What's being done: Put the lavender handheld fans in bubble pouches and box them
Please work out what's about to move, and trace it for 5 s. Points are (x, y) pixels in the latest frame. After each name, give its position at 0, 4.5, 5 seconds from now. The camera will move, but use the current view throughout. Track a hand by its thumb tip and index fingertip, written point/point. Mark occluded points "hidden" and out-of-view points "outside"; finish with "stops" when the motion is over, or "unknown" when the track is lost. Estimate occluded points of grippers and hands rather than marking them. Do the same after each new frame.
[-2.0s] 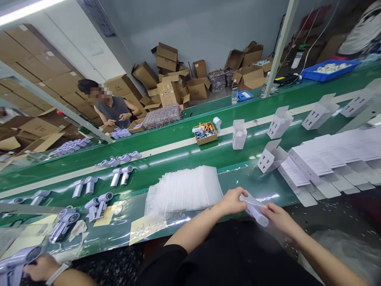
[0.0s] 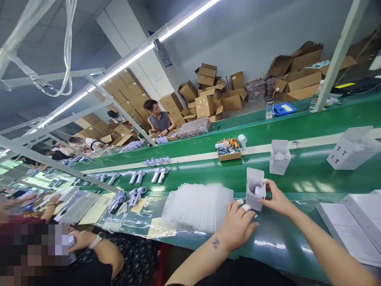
small white product box: (255, 191) (273, 141) (273, 141)
lavender handheld fan: hidden (159, 203) (256, 232)
left hand: (257, 227)/(256, 216) (160, 209)/(158, 209) (239, 243)/(235, 230)
right hand: (258, 199)/(259, 182) (225, 237)/(227, 234) (252, 227)/(250, 221)

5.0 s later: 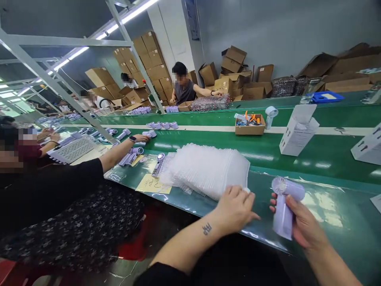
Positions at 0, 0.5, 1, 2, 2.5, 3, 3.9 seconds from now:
lavender handheld fan: (285, 205) (305, 240) (308, 248) (316, 235) outside (377, 231) (280, 162)
clear bubble pouch: hidden (258, 188) (274, 186) (291, 193) (380, 202) (375, 227) (277, 157)
small white product box: hidden outside outside outside outside outside (311, 180)
left hand: (256, 213)/(252, 198) (256, 204)/(250, 204) (277, 202)/(280, 204) (301, 228)/(304, 233) (356, 176)/(348, 153) (372, 241)/(359, 191) (259, 139)/(251, 134)
right hand: (282, 195)/(276, 192) (304, 236)/(298, 223) (302, 228)/(294, 220) (316, 217)/(319, 220) outside (373, 200)/(368, 210) (346, 199)/(311, 188)

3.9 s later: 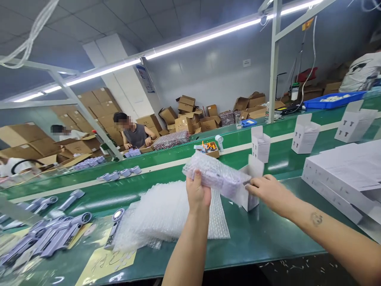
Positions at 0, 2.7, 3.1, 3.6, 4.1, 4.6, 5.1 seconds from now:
small white product box: (252, 184) (258, 145) stops
lavender handheld fan: (114, 227) (189, 189) (266, 210) (274, 245) (267, 241) (269, 239) (264, 237)
clear bubble pouch: hidden hidden (217, 207) (229, 196) (237, 197) (233, 197) (233, 199)
left hand: (199, 168)/(197, 164) (192, 207)/(188, 198) (212, 230)/(213, 223) (229, 216)/(230, 215) (234, 212)/(234, 215) (245, 229)/(250, 231) (232, 214)/(235, 214)
right hand: (266, 190)/(250, 191) (210, 194)/(205, 193) (256, 208)/(257, 203) (269, 235)/(256, 224) (257, 228)/(253, 223) (256, 222)/(252, 214) (254, 223)/(253, 216)

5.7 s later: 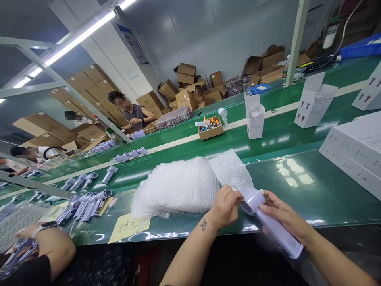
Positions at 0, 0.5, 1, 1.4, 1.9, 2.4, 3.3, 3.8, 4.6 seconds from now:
lavender handheld fan: (271, 222) (270, 224) (273, 223) (266, 218) (269, 198) (266, 178) (286, 172) (260, 189) (251, 156)
clear bubble pouch: (232, 172) (245, 177) (238, 175) (238, 178) (244, 174) (258, 173) (284, 172) (259, 186) (250, 154)
small white product box: (351, 159) (351, 159) (351, 159) (351, 159) (351, 159) (351, 159) (351, 159) outside (263, 185)
left hand: (239, 198)/(243, 199) (243, 188)/(245, 190) (242, 204)/(248, 199) (239, 198)/(242, 199) (244, 192)/(247, 188) (240, 167)/(239, 157) (257, 194)/(247, 136) (246, 162)/(239, 162) (236, 145)/(235, 144)
right hand: (260, 204)/(256, 195) (260, 212)/(258, 189) (261, 205)/(256, 193) (256, 199)/(259, 191) (259, 183)/(262, 185) (264, 169)/(274, 173) (267, 154)/(266, 156) outside (264, 184)/(263, 162)

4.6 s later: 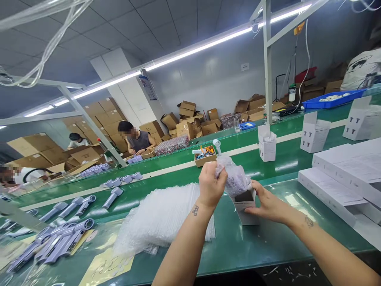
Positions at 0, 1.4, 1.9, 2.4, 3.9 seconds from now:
small white product box: (246, 207) hidden hidden hidden (243, 152)
lavender handheld fan: hidden hidden (116, 231) (126, 225) (254, 247)
left hand: (223, 170)/(222, 170) (117, 242)/(124, 246) unknown

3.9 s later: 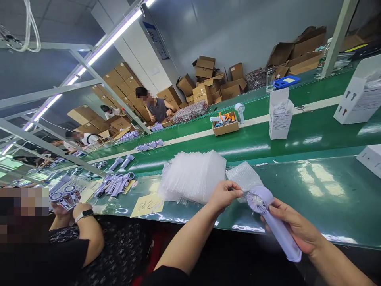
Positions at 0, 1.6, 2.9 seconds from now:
lavender handheld fan: (274, 222) (280, 148) (253, 178)
clear bubble pouch: (245, 178) (279, 159) (255, 176)
small white product box: (370, 161) (370, 161) outside
left hand: (244, 193)/(241, 192) (267, 149)/(258, 151) (237, 157)/(233, 159)
right hand: (265, 206)/(259, 197) (284, 135)/(286, 126) outside

